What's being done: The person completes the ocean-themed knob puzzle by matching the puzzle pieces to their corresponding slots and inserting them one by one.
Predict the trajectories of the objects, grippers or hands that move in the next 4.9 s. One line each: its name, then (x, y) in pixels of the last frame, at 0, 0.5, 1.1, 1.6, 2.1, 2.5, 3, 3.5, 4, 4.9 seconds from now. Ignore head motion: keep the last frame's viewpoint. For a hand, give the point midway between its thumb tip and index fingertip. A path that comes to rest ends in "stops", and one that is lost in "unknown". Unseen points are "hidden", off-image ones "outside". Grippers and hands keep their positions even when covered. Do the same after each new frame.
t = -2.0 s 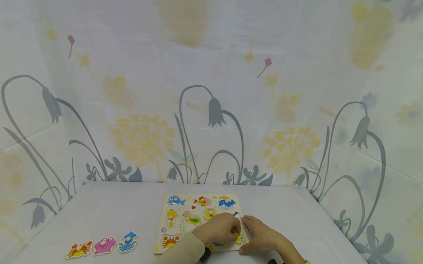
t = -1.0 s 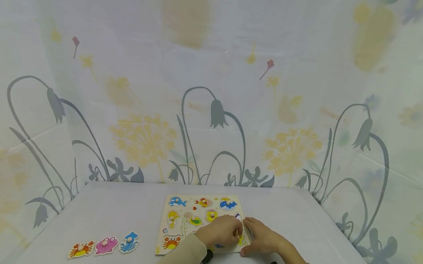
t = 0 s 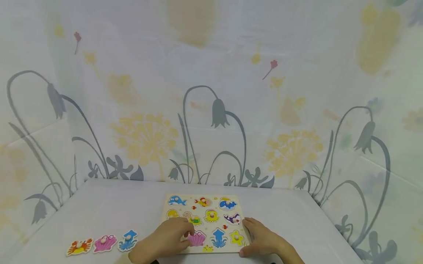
blue squid puzzle piece: (128, 241) (128, 241) (128, 241) (128, 241) (130, 242) (130, 242) (135, 238) (165, 235) (200, 237) (219, 239)
left hand: (194, 239) (170, 234) (152, 234) (144, 236) (137, 237) (133, 237) (140, 234) (169, 232) (203, 232) (221, 235)

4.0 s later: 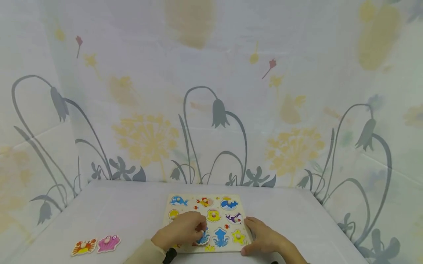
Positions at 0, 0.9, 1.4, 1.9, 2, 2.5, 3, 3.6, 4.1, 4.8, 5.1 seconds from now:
blue squid puzzle piece: (202, 236) (221, 238) stops
left hand: (205, 231) (223, 234) (224, 235) (222, 236) (219, 236) (184, 237) (150, 236) (120, 238) (111, 241) (111, 240) (114, 241)

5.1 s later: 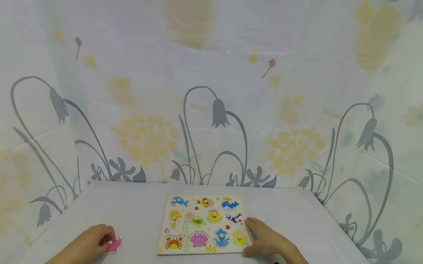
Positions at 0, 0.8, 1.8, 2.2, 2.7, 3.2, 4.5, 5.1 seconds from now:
pink shell puzzle piece: (113, 245) (149, 234) (198, 237) stops
left hand: (114, 242) (150, 232) (196, 234) (200, 236) (202, 237) (202, 237) (145, 235) (103, 240)

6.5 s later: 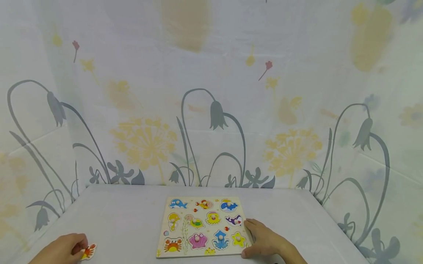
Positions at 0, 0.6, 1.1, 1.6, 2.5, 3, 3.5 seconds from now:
orange crab puzzle piece: (87, 252) (110, 246) (137, 245) (162, 242) (174, 244) stops
left hand: (90, 250) (111, 243) (139, 242) (162, 240) (177, 242) stops

